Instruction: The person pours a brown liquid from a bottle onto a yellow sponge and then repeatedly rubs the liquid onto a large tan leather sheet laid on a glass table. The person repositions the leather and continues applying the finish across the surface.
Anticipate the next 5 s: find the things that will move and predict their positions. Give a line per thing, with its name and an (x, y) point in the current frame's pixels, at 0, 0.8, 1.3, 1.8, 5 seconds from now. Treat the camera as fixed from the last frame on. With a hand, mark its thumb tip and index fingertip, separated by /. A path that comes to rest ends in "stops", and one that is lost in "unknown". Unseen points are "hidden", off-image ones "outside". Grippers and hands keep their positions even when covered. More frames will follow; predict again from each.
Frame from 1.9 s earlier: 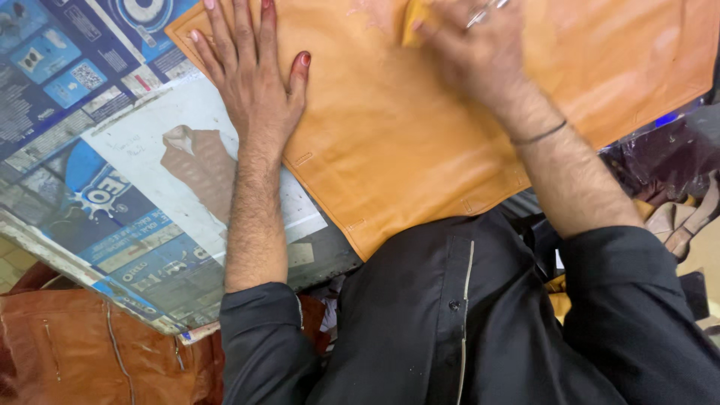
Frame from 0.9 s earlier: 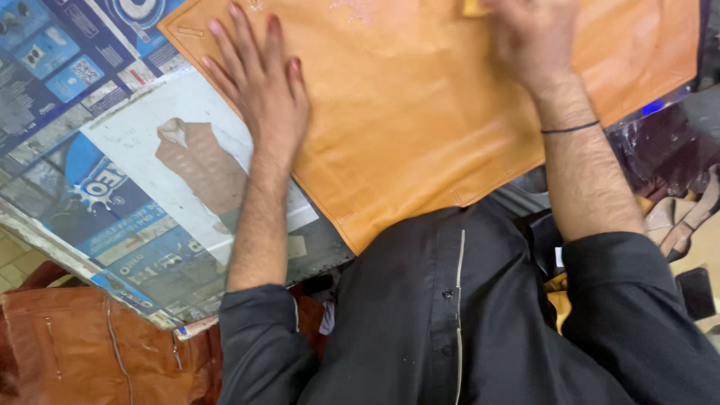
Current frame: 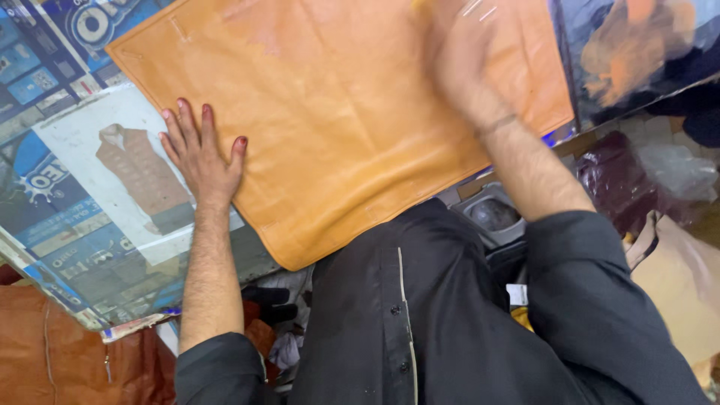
yellow sponge: (422, 7) (509, 103) (503, 104) (497, 98) (486, 103)
left hand: (244, 140)/(207, 106) outside outside unknown
right hand: (443, 32)/(443, 29) (515, 109)/(527, 86) (507, 112)/(519, 88) (501, 107)/(513, 82) (485, 120)/(501, 95)

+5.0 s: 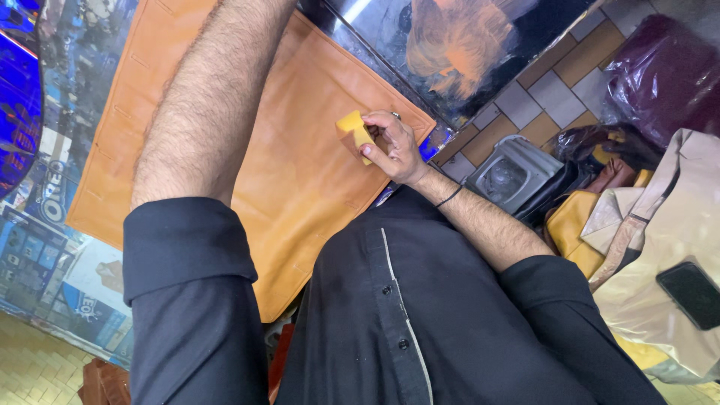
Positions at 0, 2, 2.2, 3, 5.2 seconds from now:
yellow sponge: (356, 134) (354, 136) (354, 135) (441, 29) outside
right hand: (364, 147)/(366, 121) (362, 150)/(363, 122) (362, 148)/(363, 122) (456, 30)/(462, 2) outside

